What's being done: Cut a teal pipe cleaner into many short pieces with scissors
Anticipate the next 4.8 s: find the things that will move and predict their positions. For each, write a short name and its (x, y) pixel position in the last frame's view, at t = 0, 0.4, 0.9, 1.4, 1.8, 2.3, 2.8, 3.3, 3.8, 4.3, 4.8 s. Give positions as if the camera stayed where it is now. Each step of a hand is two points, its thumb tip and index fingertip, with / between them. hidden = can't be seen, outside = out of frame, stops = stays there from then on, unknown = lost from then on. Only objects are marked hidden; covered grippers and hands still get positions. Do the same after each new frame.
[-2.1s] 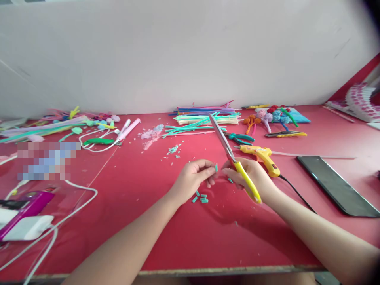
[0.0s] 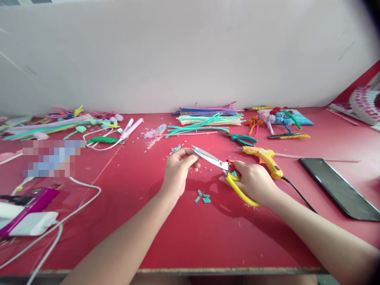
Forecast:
yellow-handled scissors: (227, 169) (227, 169) (229, 169) (237, 165) (238, 165) (238, 166) (241, 158) (238, 159) (231, 169) (230, 174) (230, 174)
short teal pipe cleaner piece: (195, 150) (195, 151) (197, 152) (217, 168) (223, 176) (224, 177) hidden hidden hidden hidden hidden
short teal pipe cleaner piece: (207, 196) (207, 196) (207, 196) (207, 196) (207, 196) (207, 196) (207, 196) (207, 194) (218, 179) (224, 181) (223, 180)
left hand: (199, 156)/(198, 157) (199, 156)/(199, 156) (201, 155)/(200, 157) (219, 170)/(215, 173) (221, 179)/(220, 181) (222, 179)/(220, 182) (208, 164)/(203, 174) (203, 193)/(205, 196) (215, 182)/(216, 183) (222, 183)/(224, 184) (222, 182)/(225, 182)
right hand: (225, 177)/(235, 176) (224, 177)/(236, 177) (227, 175)/(240, 179) (229, 173)/(228, 173) (230, 175)/(233, 178) (228, 177)/(231, 180) (238, 168)/(245, 174) (238, 164)/(243, 170) (229, 177)/(234, 182) (229, 182)/(236, 184) (228, 181)/(236, 183)

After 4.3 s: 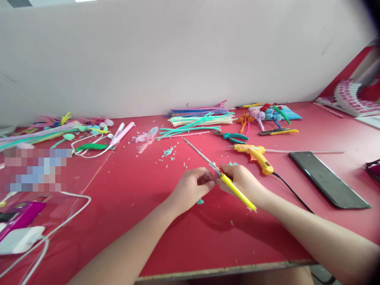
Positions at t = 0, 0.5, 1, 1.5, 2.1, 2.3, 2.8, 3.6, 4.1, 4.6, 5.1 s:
yellow-handled scissors: (221, 174) (220, 174) (222, 173) (222, 166) (226, 172) (225, 173) (227, 168) (220, 169) stops
short teal pipe cleaner piece: (215, 181) (214, 180) (213, 175) (198, 163) (214, 176) (215, 180) (216, 178) (191, 157) (187, 155) stops
left hand: (213, 183)/(216, 185) (213, 182)/(216, 183) (213, 178)/(212, 180) (201, 166)/(199, 168) (214, 178)/(214, 182) (214, 181)/(216, 186) (213, 181)/(214, 184) (191, 160)/(190, 158) (188, 159)/(188, 157) stops
right hand: (220, 182)/(227, 184) (219, 181)/(227, 183) (217, 180)/(228, 181) (220, 174)/(231, 176) (221, 179)/(226, 180) (220, 180)/(229, 181) (223, 178)/(226, 180) (217, 178)/(227, 175) (216, 178)/(228, 177) (217, 177)/(229, 177) (218, 177)/(229, 178)

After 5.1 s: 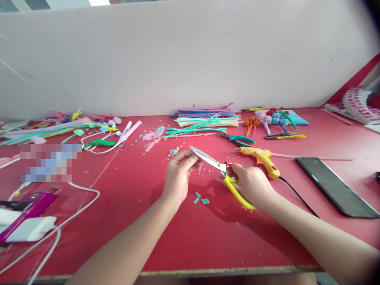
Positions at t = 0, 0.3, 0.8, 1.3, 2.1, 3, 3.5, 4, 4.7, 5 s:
yellow-handled scissors: (226, 171) (227, 169) (237, 164) (231, 172) (227, 168) (225, 170) (225, 171) (225, 170) (236, 163) (234, 166)
short teal pipe cleaner piece: (195, 153) (196, 153) (222, 174) (222, 178) (198, 155) (194, 152) (194, 152) (194, 153) (218, 169) (223, 178)
left hand: (197, 158)/(197, 154) (200, 158)/(200, 156) (222, 176)/(224, 181) (220, 181)/(223, 183) (201, 159)/(201, 158) (196, 158)/(198, 158) (197, 158)/(198, 158) (196, 158)/(198, 156) (218, 171)/(220, 176) (225, 182)/(224, 185)
right hand: (225, 178)/(235, 179) (227, 176)/(236, 179) (227, 176)/(229, 181) (227, 180)/(229, 182) (224, 176)/(235, 174) (224, 177)/(235, 175) (224, 178)/(234, 176) (224, 177)/(237, 178) (228, 174)/(228, 176) (226, 178)/(229, 181)

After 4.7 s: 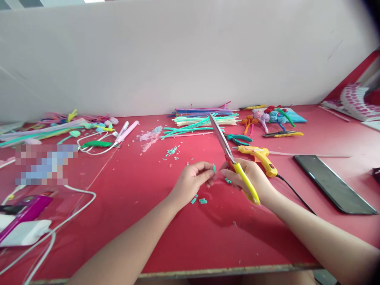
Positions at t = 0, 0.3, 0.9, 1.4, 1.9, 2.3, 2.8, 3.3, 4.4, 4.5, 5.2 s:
yellow-handled scissors: (233, 162) (231, 166) (224, 168) (223, 170) (223, 170) (223, 170) (226, 168) (239, 163) (232, 159) (232, 158) (227, 168)
short teal pipe cleaner piece: (214, 169) (220, 177) (195, 154) (190, 151) (189, 152) (190, 152) (207, 165) (215, 174) hidden hidden hidden
short teal pipe cleaner piece: (197, 196) (197, 196) (197, 196) (197, 196) (197, 196) (197, 196) (197, 196) (197, 196) (197, 196) (197, 196) (210, 178)
left hand: (215, 170)/(217, 176) (221, 182)/(221, 185) (196, 158)/(196, 156) (194, 157)/(195, 156) (194, 157)/(196, 156) (194, 157)/(196, 156) (209, 168)/(208, 170) (214, 176)/(213, 178) (197, 184)/(203, 184) (194, 191)/(202, 193) (207, 181)/(207, 183)
right hand: (225, 174)/(225, 176) (223, 178)/(226, 180) (220, 178)/(231, 176) (219, 178)/(231, 176) (220, 177)/(232, 177) (220, 177)/(234, 179) (222, 175)/(229, 177) (228, 176)/(232, 180) (234, 164)/(240, 168) (234, 164)/(239, 168) (227, 175)/(232, 178)

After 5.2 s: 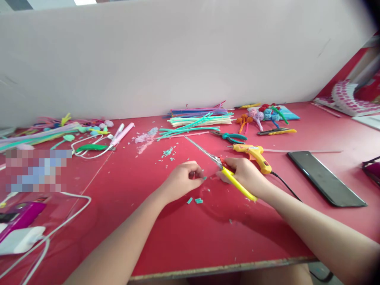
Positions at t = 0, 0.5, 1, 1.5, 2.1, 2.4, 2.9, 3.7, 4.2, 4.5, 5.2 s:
short teal pipe cleaner piece: (205, 178) (212, 179) (191, 158) (186, 154) (184, 154) (185, 153) (185, 153) (209, 170) (214, 177) (197, 160) (185, 153)
left hand: (202, 181)/(203, 183) (212, 182)/(212, 184) (196, 161)/(196, 163) (187, 158)/(189, 159) (187, 158)/(188, 157) (187, 158)/(188, 156) (187, 158)/(189, 155) (209, 171)/(212, 175) (214, 180)/(215, 183) (199, 164)/(198, 164) (188, 158)/(188, 157)
right hand: (222, 174)/(227, 177) (219, 181)/(225, 183) (216, 178)/(226, 174) (215, 177)/(226, 176) (215, 177)/(225, 176) (215, 177)/(225, 176) (215, 177)/(227, 178) (218, 173)/(218, 176) (219, 177)/(221, 180) (216, 175)/(228, 178) (214, 177)/(225, 176)

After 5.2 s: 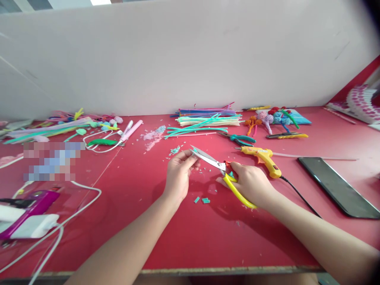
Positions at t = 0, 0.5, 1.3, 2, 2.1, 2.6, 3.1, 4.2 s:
yellow-handled scissors: (225, 170) (225, 170) (230, 167) (231, 168) (230, 168) (225, 170) (225, 170) (236, 163)
short teal pipe cleaner piece: (195, 151) (194, 153) (214, 164) (220, 177) (219, 173) (196, 154) (195, 151) (217, 167)
left hand: (198, 157)/(198, 155) (198, 156)/(198, 154) (213, 167)/(216, 169) (223, 180)/(221, 182) (220, 176)/(219, 177) (198, 158)/(199, 157) (198, 158)/(199, 156) (216, 169)/(219, 172)
right hand: (223, 178)/(233, 177) (223, 177)/(234, 178) (227, 174)/(233, 178) (226, 177)/(229, 181) (226, 176)/(233, 180) (223, 179)/(233, 178) (223, 178)/(233, 180) (229, 173)/(227, 174)

